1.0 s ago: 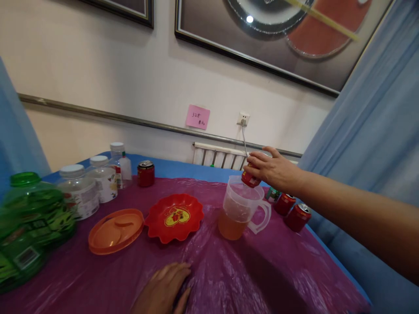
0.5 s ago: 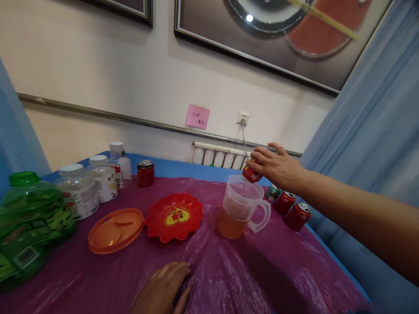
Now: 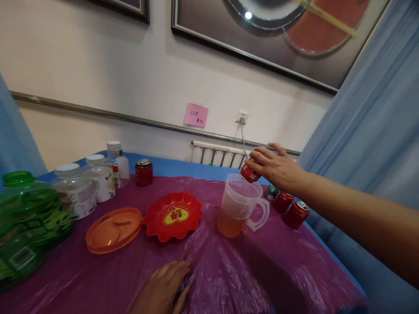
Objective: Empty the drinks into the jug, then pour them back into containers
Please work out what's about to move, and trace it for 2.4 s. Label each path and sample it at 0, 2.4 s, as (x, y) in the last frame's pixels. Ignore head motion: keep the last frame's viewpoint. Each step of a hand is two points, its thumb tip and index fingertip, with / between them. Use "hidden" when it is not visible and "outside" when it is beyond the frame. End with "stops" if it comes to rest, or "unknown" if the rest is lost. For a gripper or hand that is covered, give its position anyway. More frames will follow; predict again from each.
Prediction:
red drink can: (252, 169) (264, 166)
left hand: (187, 287)/(193, 270) (181, 311)/(192, 279)
right hand: (258, 167)/(247, 164) (258, 174)/(263, 159)

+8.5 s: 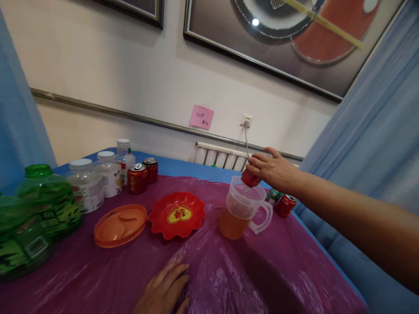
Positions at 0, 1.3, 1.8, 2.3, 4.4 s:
red drink can: (252, 175) (256, 179) (256, 179) (265, 183) (129, 192)
right hand: (256, 171)/(247, 170) (264, 178)/(252, 173) (264, 180)/(253, 172) (257, 190)/(262, 181) (231, 309)/(224, 294)

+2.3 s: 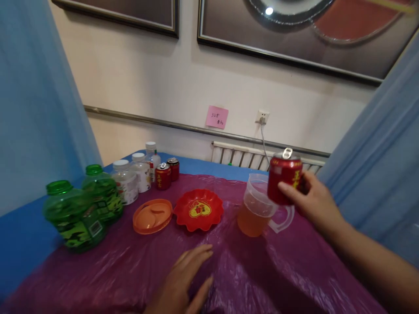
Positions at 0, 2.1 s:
red drink can: (284, 179) (157, 186)
left hand: (206, 281)/(213, 254) (159, 227)/(150, 223)
right hand: (276, 185)/(281, 176) (251, 298)/(244, 283)

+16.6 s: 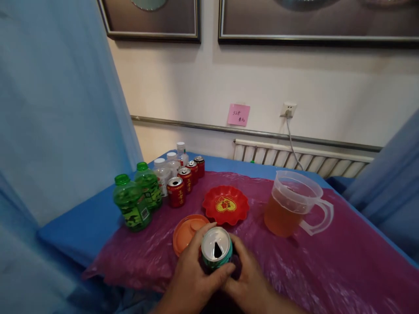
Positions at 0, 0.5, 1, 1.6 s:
green drink can: (217, 250) (168, 204) (174, 205) (175, 206)
left hand: (226, 259)/(213, 223) (176, 201)/(161, 189) (180, 209)/(167, 193) (200, 259)/(202, 256)
right hand: (213, 277)/(219, 235) (245, 276)/(236, 260) (253, 287)/(245, 278) (257, 282)/(250, 272)

